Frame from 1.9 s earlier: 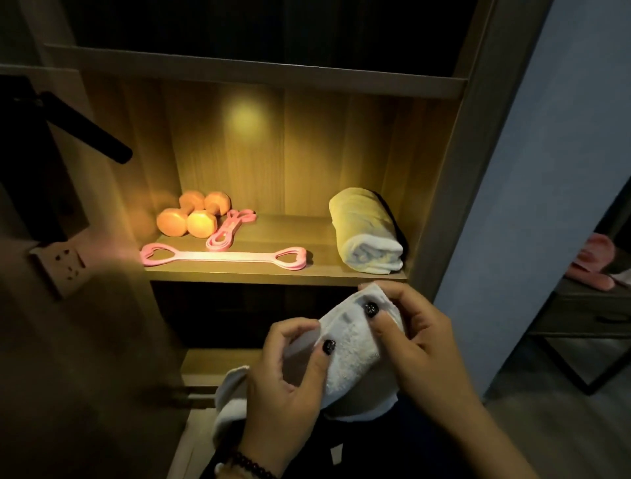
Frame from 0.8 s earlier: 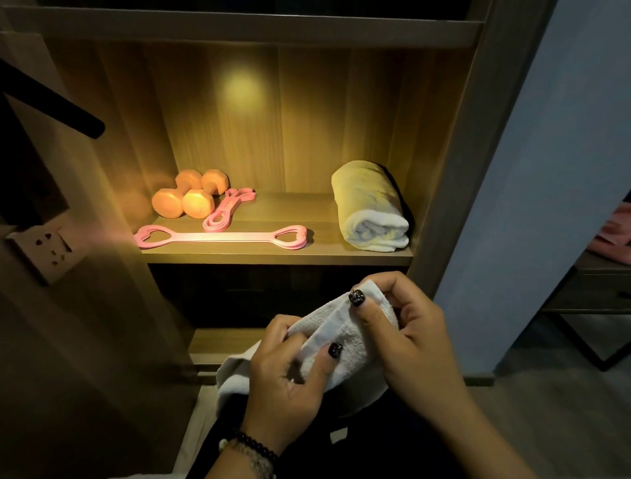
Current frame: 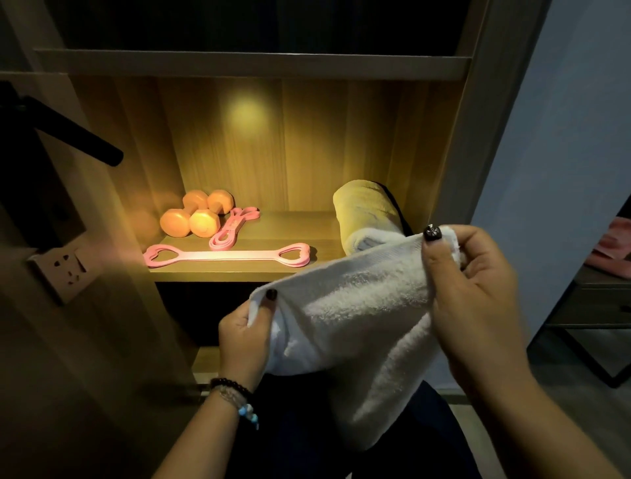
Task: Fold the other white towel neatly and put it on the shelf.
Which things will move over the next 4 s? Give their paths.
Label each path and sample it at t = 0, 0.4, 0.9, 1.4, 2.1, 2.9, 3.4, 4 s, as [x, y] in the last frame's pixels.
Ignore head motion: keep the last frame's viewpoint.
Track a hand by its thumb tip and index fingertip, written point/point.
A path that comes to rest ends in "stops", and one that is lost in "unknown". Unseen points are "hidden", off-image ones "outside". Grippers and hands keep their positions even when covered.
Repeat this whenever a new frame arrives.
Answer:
white towel: [360, 331] [349, 338] [346, 407] [361, 393] [348, 284] [395, 310] [358, 345] [354, 365]
left hand: [271, 294]/[271, 321] [298, 254]/[260, 289] [341, 356]/[297, 369] [347, 382]/[303, 367] [300, 278]/[271, 288] [293, 239]/[292, 246] [320, 260]/[317, 265] [329, 335]/[309, 322]
right hand: [432, 231]/[420, 244] [450, 228]/[446, 228] [336, 303]/[333, 298] [360, 323]/[377, 336] [385, 144]/[399, 153] [467, 238]/[498, 237] [352, 284]/[333, 252] [346, 294]/[347, 290]

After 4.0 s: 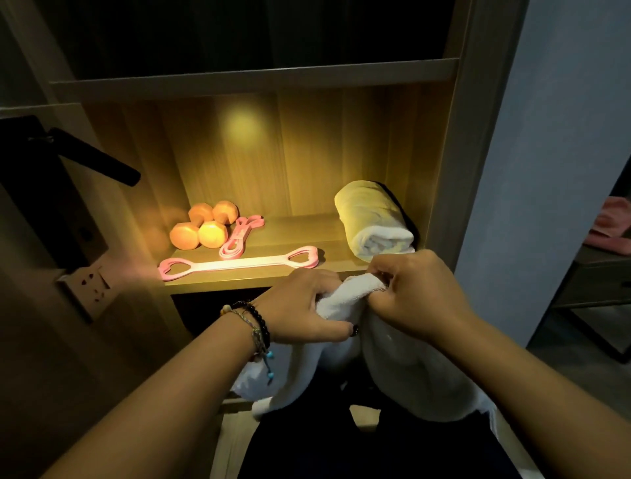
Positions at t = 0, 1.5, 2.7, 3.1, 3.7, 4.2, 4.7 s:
white towel: [380, 351] [346, 354] [368, 370] [374, 366] [377, 290] [394, 274] [365, 271]
left hand: [354, 325]/[333, 315] [283, 374]/[251, 367] [297, 400]/[284, 386] [307, 370]/[315, 380] [224, 215]/[224, 217] [215, 203]/[218, 208] [216, 141]/[218, 138]
right hand: [366, 285]/[366, 282] [382, 329]/[382, 320] [411, 327]/[407, 328] [409, 321]/[404, 321] [519, 262]/[523, 224] [574, 197]/[579, 188] [564, 277]/[558, 267]

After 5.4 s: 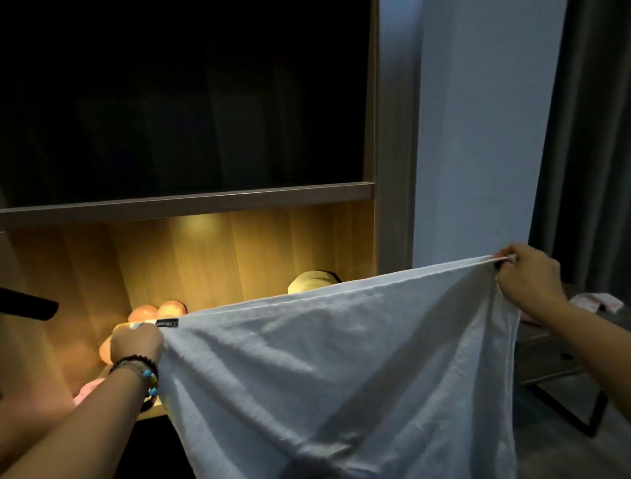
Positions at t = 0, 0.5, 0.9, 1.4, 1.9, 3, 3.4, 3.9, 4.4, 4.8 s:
white towel: [350, 380] [367, 380] [351, 442] [340, 401] [305, 402] [275, 401] [304, 404] [292, 414] [287, 381] [266, 352]
left hand: [147, 331]/[150, 337] [280, 316]/[280, 302] [353, 313]/[347, 303] [261, 257]/[257, 273] [177, 267]/[175, 281] [94, 293]/[97, 314] [99, 289]/[106, 307] [185, 273]/[178, 289] [209, 255]/[210, 266] [224, 232]/[221, 250]
right hand: [509, 262]/[495, 261] [339, 260]/[359, 238] [341, 290]/[361, 280] [407, 372]/[395, 351] [404, 320]/[405, 318] [469, 284]/[466, 280] [492, 281]/[490, 276] [388, 269]/[373, 270] [342, 237]/[344, 237] [274, 216]/[276, 215]

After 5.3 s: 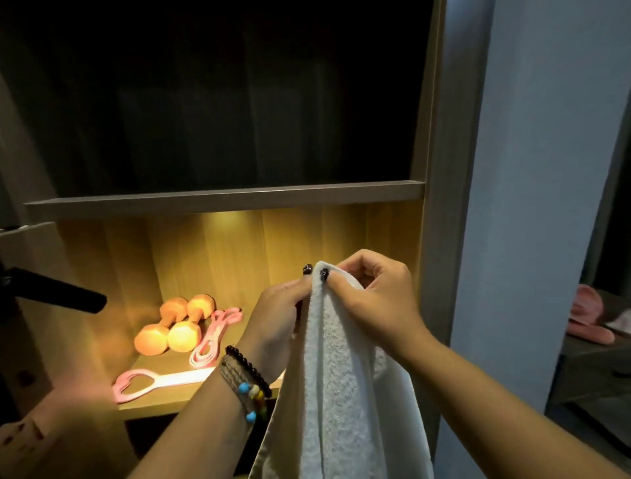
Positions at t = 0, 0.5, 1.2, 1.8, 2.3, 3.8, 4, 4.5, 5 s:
white towel: [345, 395] [352, 419] [319, 388] [299, 405] [276, 407] [363, 410] [365, 405] [329, 384] [318, 394]
left hand: [323, 276]/[341, 285] [322, 318]/[330, 302] [257, 305]/[260, 284] [262, 301]/[270, 284] [248, 285]/[254, 271] [247, 333]/[260, 313] [262, 346]/[264, 334] [231, 300]/[233, 295] [223, 317]/[222, 323]
right hand: [328, 271]/[332, 276] [347, 354]/[345, 357] [413, 365]/[406, 355] [397, 456]/[381, 439] [355, 409]/[348, 393] [421, 312]/[420, 301] [418, 298]/[423, 290] [392, 276]/[393, 262] [376, 298]/[379, 291]

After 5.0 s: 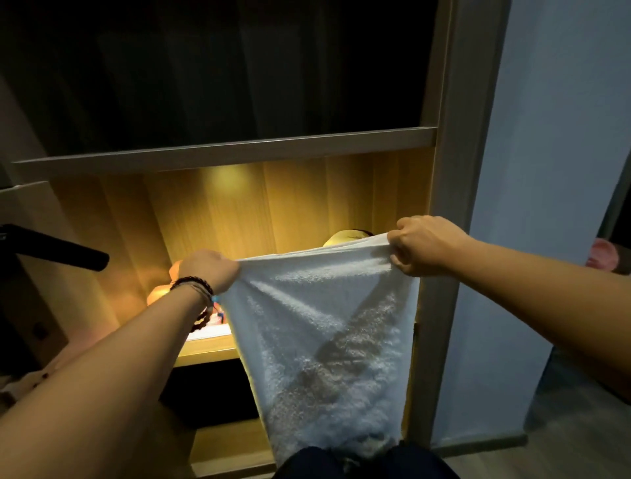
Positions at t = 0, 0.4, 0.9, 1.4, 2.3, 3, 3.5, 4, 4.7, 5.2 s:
white towel: [325, 346] [331, 348] [343, 313] [381, 382] outside outside outside [406, 476] [398, 355] [411, 338]
left hand: [229, 274]/[228, 280] [238, 280]/[236, 276] [231, 231]/[230, 223] [126, 211]/[100, 198] [254, 433]/[261, 413] [301, 451]/[303, 466] unknown
right hand: [384, 252]/[387, 245] [389, 254]/[402, 245] [421, 185]/[431, 171] outside/[627, 99] [480, 346]/[498, 340] [452, 432]/[448, 437] [432, 422]/[433, 414] [461, 409]/[453, 391] [443, 280]/[423, 261] [412, 196]/[414, 176]

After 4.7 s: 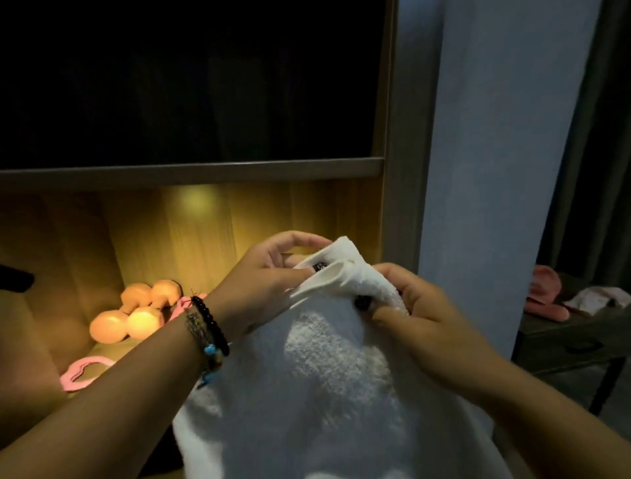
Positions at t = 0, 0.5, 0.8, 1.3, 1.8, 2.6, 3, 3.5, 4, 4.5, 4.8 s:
white towel: [330, 380] [337, 363] [306, 407] [273, 379] [265, 432] outside outside outside stops
left hand: [315, 280]/[331, 252] [336, 280]/[334, 233] [298, 268]/[301, 260] [228, 268]/[239, 246] [176, 265]/[186, 251] [203, 465]/outside outside outside outside/[280, 467] outside/[276, 462] outside/[284, 469]
right hand: [360, 301]/[343, 283] [333, 220]/[335, 202] [358, 327]/[352, 312] [408, 357]/[423, 314] [433, 359]/[428, 334] [386, 419]/[414, 402] outside outside outside/[318, 467] outside/[352, 449] outside/[387, 466]

